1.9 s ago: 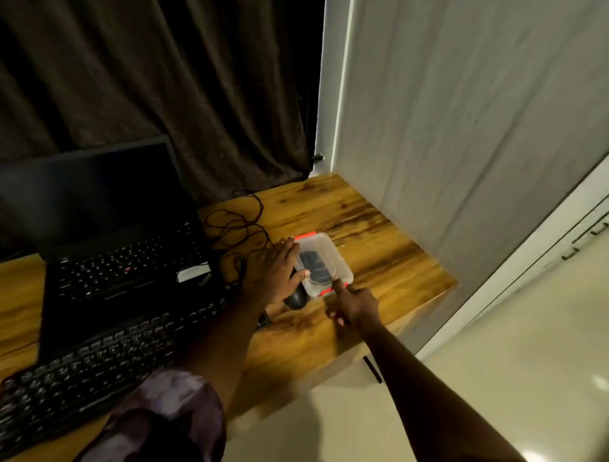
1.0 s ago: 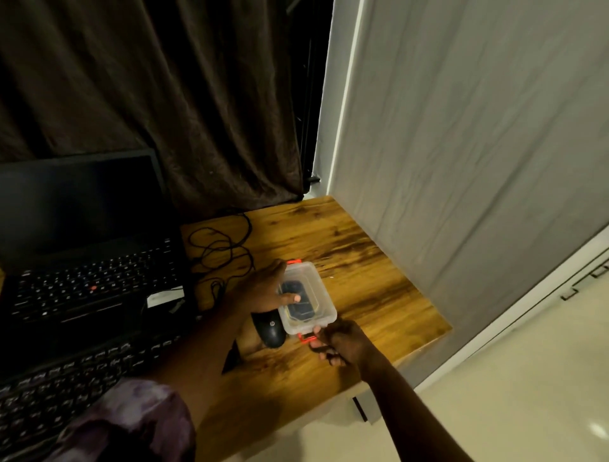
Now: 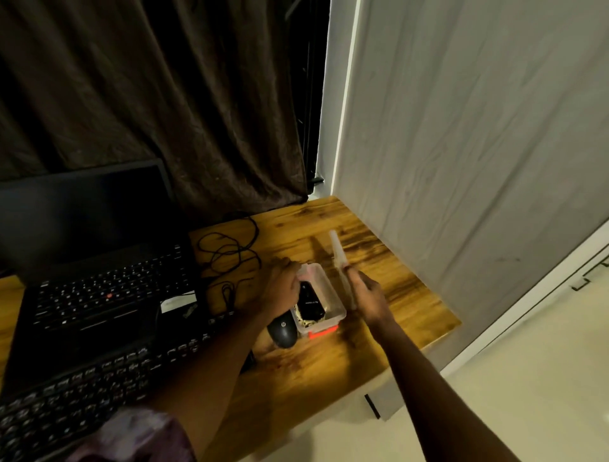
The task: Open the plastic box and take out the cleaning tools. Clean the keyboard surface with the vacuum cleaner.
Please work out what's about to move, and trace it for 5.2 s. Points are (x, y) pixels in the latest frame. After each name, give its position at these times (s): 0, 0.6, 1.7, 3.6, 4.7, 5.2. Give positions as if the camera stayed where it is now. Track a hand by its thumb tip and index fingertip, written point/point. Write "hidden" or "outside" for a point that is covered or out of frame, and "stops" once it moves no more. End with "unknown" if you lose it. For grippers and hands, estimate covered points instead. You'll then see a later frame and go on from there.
clear plastic lid: (342, 267) (354, 292) stops
small black handheld vacuum cleaner: (310, 301) (314, 299) (268, 269) outside outside outside
left hand: (293, 279)/(296, 274) (321, 318)/(305, 280) (286, 300)/(254, 242) outside outside unknown
right hand: (346, 267)/(338, 274) (389, 281)/(376, 309) (272, 263)/(262, 269) outside outside outside

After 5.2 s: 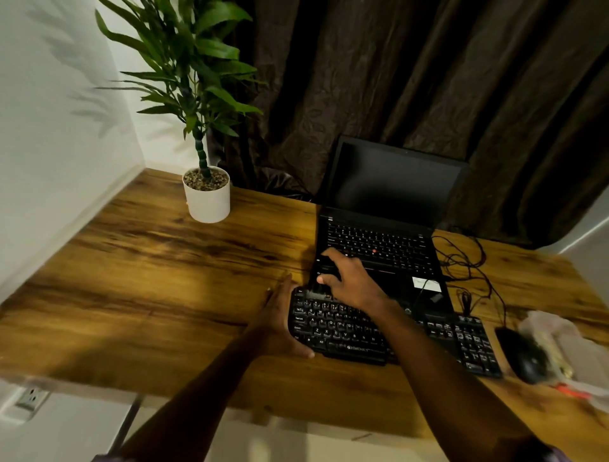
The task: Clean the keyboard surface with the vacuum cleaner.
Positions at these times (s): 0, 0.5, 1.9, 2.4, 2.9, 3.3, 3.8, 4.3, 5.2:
small black handheld vacuum cleaner: (325, 272) (329, 273) (331, 274) (341, 275) (359, 277) (361, 278) (367, 279) (368, 280) (373, 279)
right hand: (322, 276)/(319, 256) (324, 276)/(322, 258) (326, 278)/(323, 259) (337, 282)/(334, 263) (352, 283)/(351, 269) (354, 284)/(354, 269) (361, 285)/(360, 270) (365, 286)/(362, 271) (369, 284)/(367, 270)

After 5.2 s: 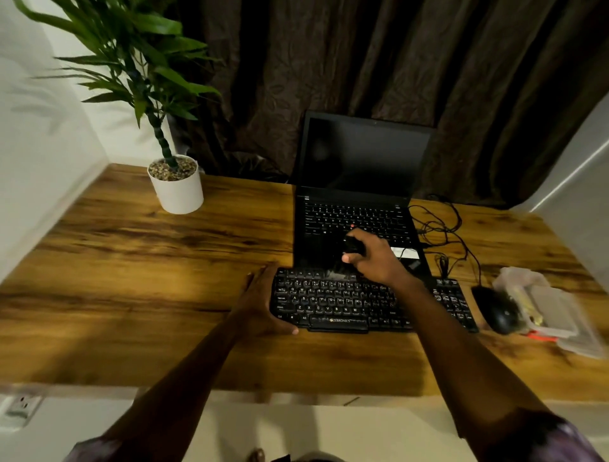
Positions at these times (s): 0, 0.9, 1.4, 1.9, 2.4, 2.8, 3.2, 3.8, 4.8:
small black handheld vacuum cleaner: (349, 252) (304, 251) (288, 249) (295, 250) (324, 252) (350, 252) (370, 254) (371, 253) (393, 257)
right hand: (346, 258)/(343, 244) (302, 258)/(296, 241) (284, 256)/(279, 239) (292, 255)/(287, 238) (320, 259)/(317, 242) (347, 260)/(343, 244) (366, 261)/(361, 247) (369, 260)/(365, 248) (391, 264)/(386, 247)

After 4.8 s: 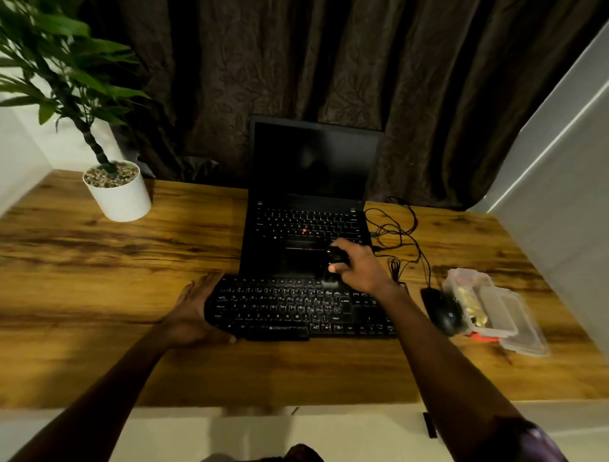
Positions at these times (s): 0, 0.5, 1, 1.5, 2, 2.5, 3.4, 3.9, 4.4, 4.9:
small black handheld vacuum cleaner: (336, 262) (332, 262) (323, 262) (324, 262) (310, 263) (285, 262) (258, 258) (243, 258) (243, 265) (243, 266)
left hand: (234, 341)/(223, 270) (233, 343)/(222, 270) (235, 342)/(223, 270) (233, 340)/(221, 269) (234, 340)/(221, 267) (229, 340)/(218, 265) (235, 340)/(208, 262) stops
right hand: (334, 269)/(329, 252) (330, 269)/(325, 251) (321, 268)/(315, 251) (322, 270)/(315, 252) (306, 270)/(302, 252) (285, 272)/(277, 252) (256, 266)/(248, 246) (241, 269)/(231, 247) (247, 271)/(232, 253) (242, 274)/(231, 255)

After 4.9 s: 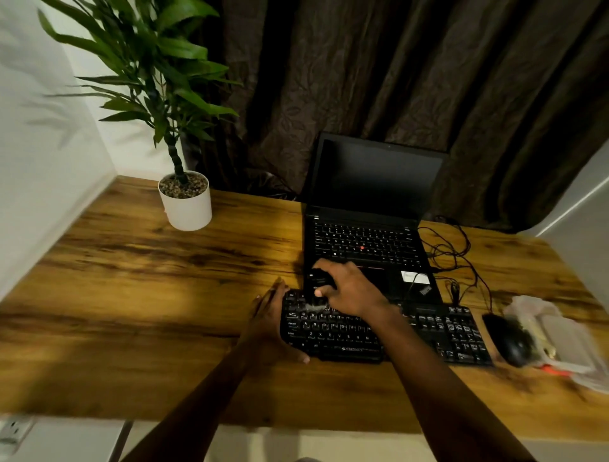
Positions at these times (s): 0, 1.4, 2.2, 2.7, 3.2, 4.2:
small black handheld vacuum cleaner: (319, 285) (350, 288) (342, 289) (351, 290) (367, 290) (396, 292)
left hand: (316, 363)/(281, 278) (317, 361)/(286, 279) (317, 364)/(290, 282) (310, 360)/(293, 286) (310, 361)/(293, 287) (307, 361)/(287, 285)
right hand: (318, 292)/(308, 273) (349, 295)/(341, 280) (340, 295)/(335, 278) (345, 296)/(342, 276) (363, 295)/(356, 275) (395, 299)/(388, 284)

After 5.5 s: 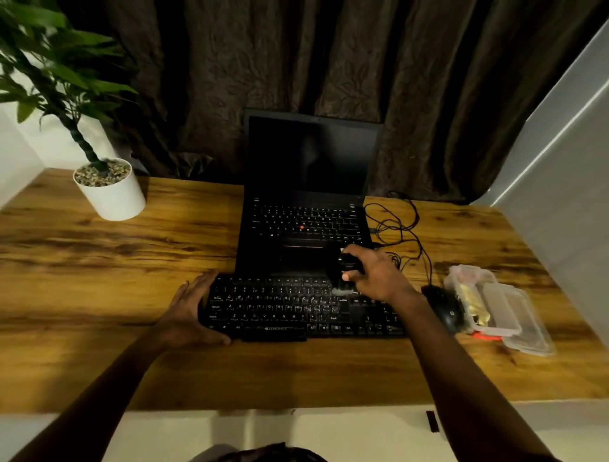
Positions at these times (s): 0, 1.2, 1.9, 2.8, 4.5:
small black handheld vacuum cleaner: (348, 269) (286, 271) (265, 267) (215, 271) (244, 278)
left hand: (226, 343)/(217, 270) (229, 342)/(217, 269) (226, 342)/(213, 266) (231, 343)/(206, 260) (227, 344)/(207, 264)
right hand: (350, 277)/(340, 258) (283, 278)/(277, 260) (263, 275)/(257, 255) (215, 277)/(205, 258) (242, 283)/(236, 259)

